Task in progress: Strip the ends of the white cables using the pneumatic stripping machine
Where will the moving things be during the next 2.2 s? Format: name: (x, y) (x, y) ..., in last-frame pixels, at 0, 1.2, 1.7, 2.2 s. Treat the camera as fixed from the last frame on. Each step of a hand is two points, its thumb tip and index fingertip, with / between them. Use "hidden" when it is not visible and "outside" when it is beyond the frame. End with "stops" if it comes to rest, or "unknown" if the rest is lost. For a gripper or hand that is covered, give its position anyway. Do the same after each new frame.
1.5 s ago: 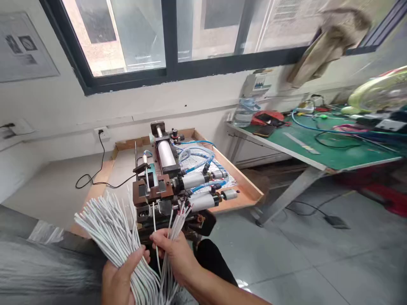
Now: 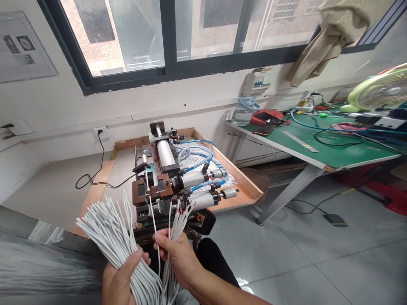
large bundle of unstripped white cables: (122, 250) (133, 233) (114, 237) (97, 240)
small bunch of stripped white cables: (174, 237) (172, 255) (176, 243) (180, 233)
left hand: (141, 249)/(137, 245) (145, 233)/(146, 227) unknown
right hand: (156, 233)/(157, 237) (155, 288)/(152, 287) unknown

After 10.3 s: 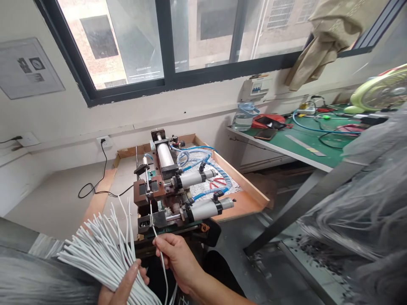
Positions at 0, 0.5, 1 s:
single white cable: (158, 246) (162, 245) (163, 256)
right hand: (158, 237)/(154, 245) (161, 237)/(157, 247) (163, 249)/(160, 261)

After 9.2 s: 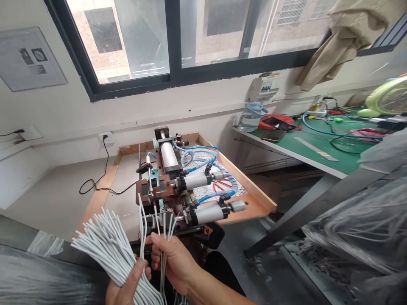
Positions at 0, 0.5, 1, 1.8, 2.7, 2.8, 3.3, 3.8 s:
small bunch of stripped white cables: (165, 241) (178, 245) (174, 244) (176, 238) (177, 240) (176, 239) (172, 252) (180, 264)
single white cable: (143, 233) (160, 241) (157, 244) hidden hidden hidden hidden hidden
single white cable: hidden hidden hidden hidden hidden hidden (148, 250) (152, 269)
left hand: (142, 261)/(137, 257) (142, 263)/(137, 259) (143, 266)/(135, 262) (144, 260)/(135, 256) (144, 262)/(141, 257) (143, 261)/(137, 257) (144, 263)/(141, 258) (135, 255)/(133, 252)
right hand: (154, 234)/(150, 244) (158, 242)/(156, 250) (154, 244)/(152, 248) (159, 233)/(160, 243) (161, 237)/(158, 246) (159, 234)/(157, 245) (151, 261)/(150, 266) (158, 274)/(158, 284)

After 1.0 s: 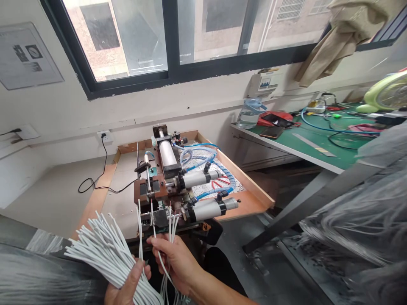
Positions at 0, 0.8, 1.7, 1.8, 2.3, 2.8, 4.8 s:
small bunch of stripped white cables: (172, 240) (174, 235) (175, 236) (174, 235) (170, 247) (178, 259) (168, 239)
single white cable: hidden hidden hidden hidden (147, 247) (151, 264) hidden
left hand: (142, 262)/(134, 258) (142, 256)/(134, 253) (142, 258)/(140, 253) (142, 257)/(136, 253) (143, 259)/(140, 255) (134, 251)/(132, 248) unknown
right hand: (152, 240)/(151, 245) (157, 230)/(158, 239) (159, 233)/(156, 243) (158, 231)/(156, 241) (149, 257)/(148, 262) (157, 269)/(157, 279) (150, 245)/(150, 254)

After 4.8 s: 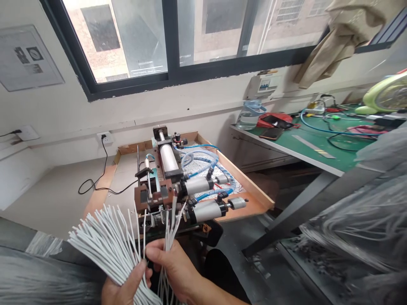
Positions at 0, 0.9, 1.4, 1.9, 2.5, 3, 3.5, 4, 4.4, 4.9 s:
large bundle of unstripped white cables: hidden (115, 254) (113, 254) (114, 254) (109, 263) (117, 260) (105, 263) (105, 256) (105, 251) (114, 269)
small bunch of stripped white cables: (169, 241) (171, 241) (175, 243) (173, 237) (170, 270) (164, 283) (186, 266) (175, 239) (176, 237) (184, 269)
single white cable: hidden hidden hidden hidden hidden (140, 291) (155, 267) (157, 236) (157, 235) hidden
right hand: (150, 248)/(150, 256) (156, 237)/(153, 243) (157, 244)/(154, 252) (155, 238)/(154, 248) (154, 290)/(154, 301) outside (165, 267)/(164, 273) (158, 234)/(158, 240) (160, 235)/(158, 240) (161, 275)/(160, 283)

